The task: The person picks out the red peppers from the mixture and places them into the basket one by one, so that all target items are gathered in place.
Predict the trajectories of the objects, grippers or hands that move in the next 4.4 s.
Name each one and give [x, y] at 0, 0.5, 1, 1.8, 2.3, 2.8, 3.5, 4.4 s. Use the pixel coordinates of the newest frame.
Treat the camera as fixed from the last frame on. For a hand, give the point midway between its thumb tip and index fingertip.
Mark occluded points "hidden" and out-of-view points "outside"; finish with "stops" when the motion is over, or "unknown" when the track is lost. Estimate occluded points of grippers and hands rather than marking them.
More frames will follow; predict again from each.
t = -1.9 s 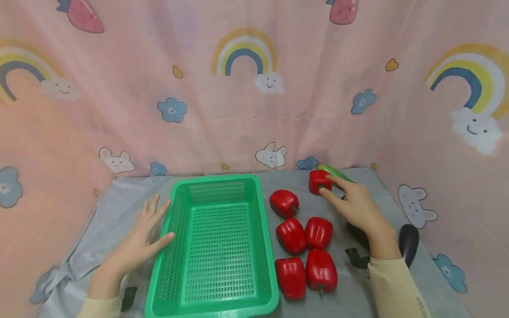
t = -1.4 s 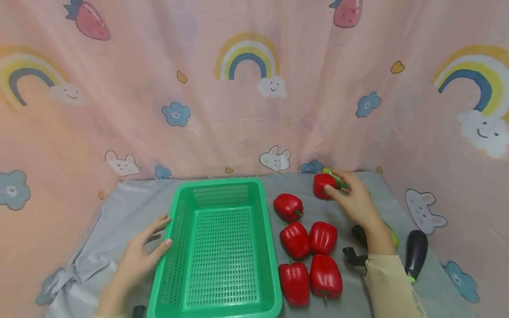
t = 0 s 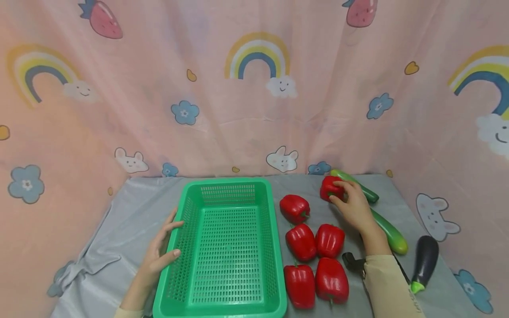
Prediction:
red bell pepper: [332, 188] [334, 189] [334, 190] [335, 191] [335, 186] [330, 183] [315, 177] [286, 171]
right hand: [339, 190] [343, 191] [342, 191] [343, 190] [345, 185] [340, 180] [322, 175] [292, 169]

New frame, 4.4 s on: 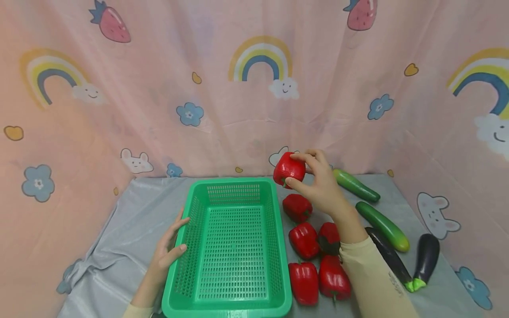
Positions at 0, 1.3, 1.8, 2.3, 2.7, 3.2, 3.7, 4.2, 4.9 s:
red bell pepper: [289, 170] [250, 167] [238, 168] [227, 174] [217, 182] [212, 187] [211, 195] [212, 200] [213, 209]
right hand: [295, 168] [256, 167] [244, 168] [232, 173] [223, 180] [217, 185] [216, 192] [218, 196] [217, 205]

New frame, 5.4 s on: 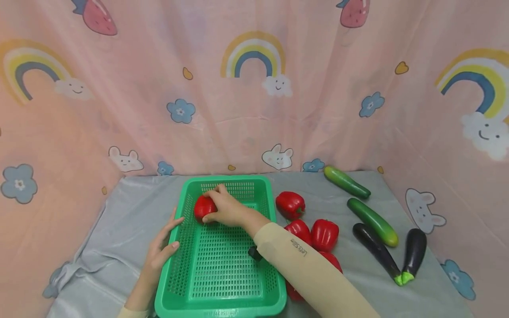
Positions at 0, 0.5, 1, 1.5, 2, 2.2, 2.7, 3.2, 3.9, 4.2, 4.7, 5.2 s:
right hand: [210, 206] [210, 206] [210, 202] [205, 194] [210, 177] [213, 174] [221, 174] [237, 177] [271, 171] [277, 172] [286, 171] [287, 172]

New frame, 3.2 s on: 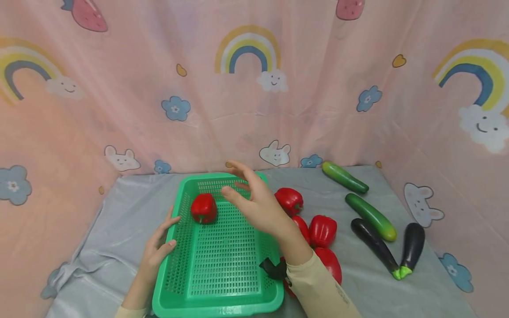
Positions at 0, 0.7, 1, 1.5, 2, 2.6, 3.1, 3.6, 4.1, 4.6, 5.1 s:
right hand: [233, 175] [267, 168] [273, 168] [283, 168] [284, 169] [285, 174] [284, 180] [285, 189] [289, 194] [293, 201] [295, 200]

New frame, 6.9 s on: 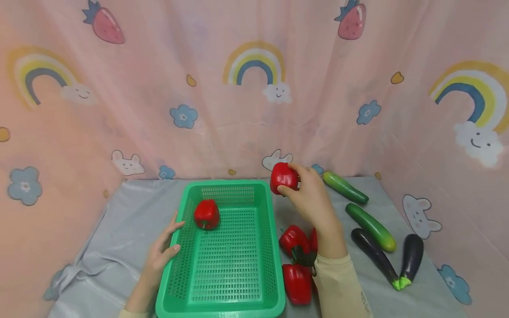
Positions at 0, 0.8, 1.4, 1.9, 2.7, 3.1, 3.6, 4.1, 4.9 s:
red bell pepper: [285, 178] [257, 178] [236, 184] [229, 189] [228, 198] [229, 203] [229, 209] [231, 212] [230, 213]
right hand: [291, 177] [264, 175] [244, 180] [239, 184] [237, 193] [237, 198] [238, 203] stops

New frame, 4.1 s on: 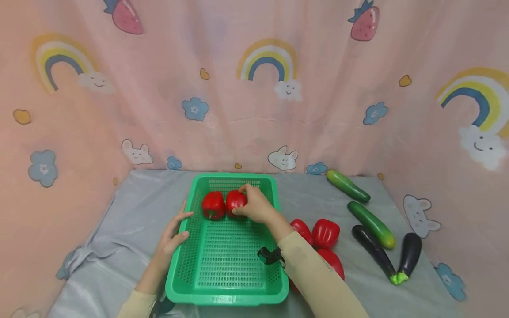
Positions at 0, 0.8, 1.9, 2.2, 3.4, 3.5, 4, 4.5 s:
right hand: [243, 200] [243, 199] [245, 179] [244, 177] [284, 187] [288, 189] [309, 202] [321, 210]

